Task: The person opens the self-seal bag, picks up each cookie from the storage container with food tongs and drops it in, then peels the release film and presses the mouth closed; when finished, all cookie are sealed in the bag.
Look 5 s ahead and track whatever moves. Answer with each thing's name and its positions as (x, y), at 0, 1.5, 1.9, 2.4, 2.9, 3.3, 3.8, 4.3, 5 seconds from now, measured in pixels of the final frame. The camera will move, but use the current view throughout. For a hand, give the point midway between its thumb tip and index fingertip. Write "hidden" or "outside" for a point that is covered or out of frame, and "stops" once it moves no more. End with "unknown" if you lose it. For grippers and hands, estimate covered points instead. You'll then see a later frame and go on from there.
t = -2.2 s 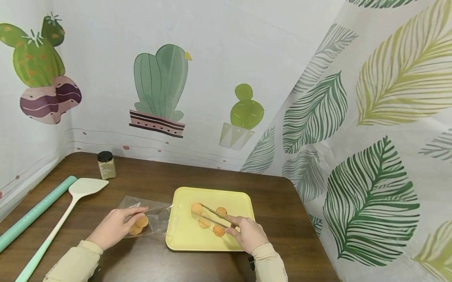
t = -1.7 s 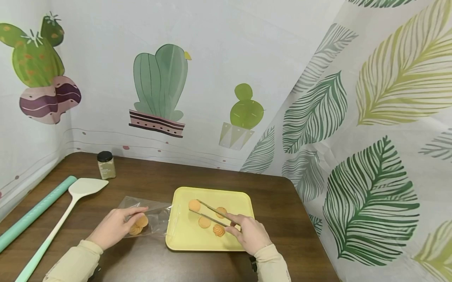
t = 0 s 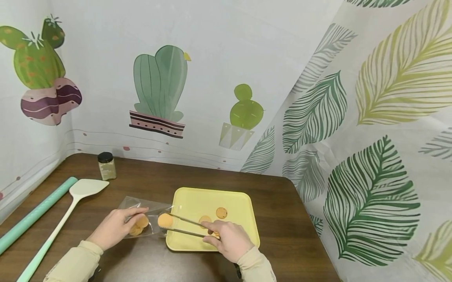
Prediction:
metal food tongs: (191, 227) (172, 226) (170, 226) (172, 225) (194, 225) (221, 226) (229, 231) stops
round golden cookie: (165, 221) (144, 221) (143, 221) (147, 226) stops
right hand: (201, 232) (181, 228) (180, 228) (184, 229) (206, 231) (231, 233) (238, 238) stops

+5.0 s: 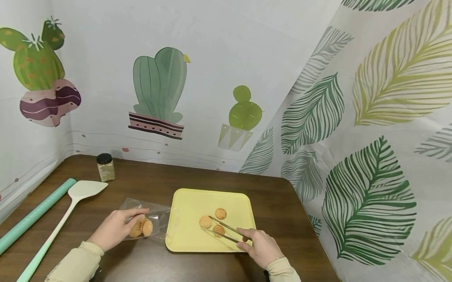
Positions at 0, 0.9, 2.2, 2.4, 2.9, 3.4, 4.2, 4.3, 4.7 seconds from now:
metal food tongs: (227, 232) (227, 226) (214, 224) (212, 224) (204, 226) (196, 227) (187, 226) (186, 226) (179, 226)
round golden cookie: (206, 222) (205, 216) (191, 212) (187, 213) (179, 217) (171, 219) (162, 220) (160, 220) (154, 219)
right hand: (236, 238) (237, 233) (227, 232) (225, 232) (218, 234) (210, 234) (199, 232) (198, 232) (192, 230)

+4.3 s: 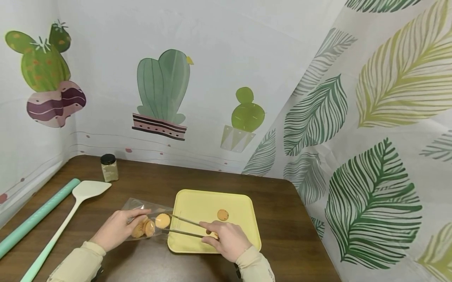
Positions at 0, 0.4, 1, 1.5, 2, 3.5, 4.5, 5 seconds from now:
metal food tongs: (188, 227) (182, 227) (176, 227) (172, 227) (169, 227) (182, 227) (233, 224) (240, 235)
round golden cookie: (162, 221) (156, 220) (149, 222) (146, 223) stops
right hand: (200, 233) (194, 231) (188, 231) (184, 231) (182, 231) (195, 232) (243, 233) (252, 242)

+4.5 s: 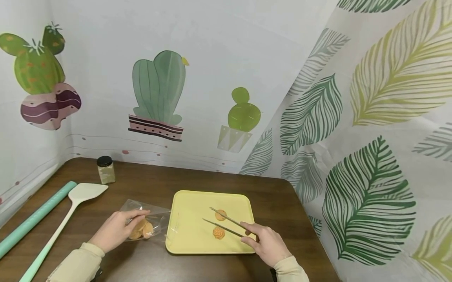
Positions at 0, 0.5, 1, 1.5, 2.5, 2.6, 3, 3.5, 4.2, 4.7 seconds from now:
metal food tongs: (230, 224) (238, 234) (242, 238) (244, 242) (243, 242) (243, 242) (244, 241) (240, 237) (217, 229) (199, 228)
round ridged cookie: (218, 233) (218, 233) (218, 233) (218, 233) (219, 232) (219, 232) (220, 231) (214, 224) (192, 219) (174, 221)
right hand: (241, 232) (250, 241) (252, 246) (254, 250) (253, 250) (253, 250) (254, 249) (250, 244) (231, 236) (214, 235)

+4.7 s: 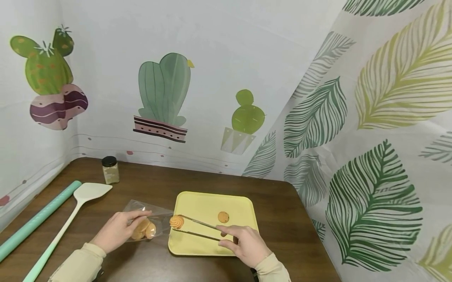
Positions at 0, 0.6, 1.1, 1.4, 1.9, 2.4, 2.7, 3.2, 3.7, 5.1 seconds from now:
metal food tongs: (202, 230) (194, 228) (192, 229) (195, 228) (216, 222) (234, 222) (240, 222) stops
round ridged cookie: (177, 222) (172, 223) (162, 223) stops
right hand: (217, 237) (207, 234) (207, 236) (211, 235) (228, 231) (245, 230) (249, 231) (252, 234) (254, 234) (250, 233)

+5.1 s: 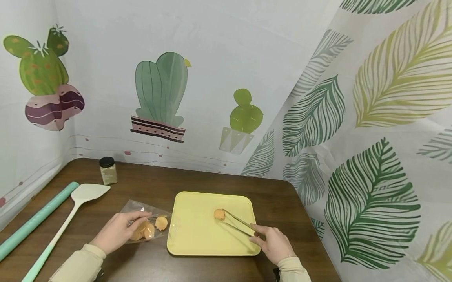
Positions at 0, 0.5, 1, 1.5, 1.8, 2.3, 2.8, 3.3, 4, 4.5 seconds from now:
metal food tongs: (242, 224) (234, 224) (220, 228) (205, 231) (199, 232) (191, 230) (185, 230) (182, 230) (183, 230) (218, 232)
round golden cookie: (220, 214) (210, 213) (195, 218) (179, 225) (174, 226) (165, 226) (159, 224) (154, 226) (152, 230) (152, 230)
right hand: (249, 233) (244, 233) (232, 236) (218, 239) (212, 239) (204, 236) (197, 234) (194, 235) (196, 235) (231, 237)

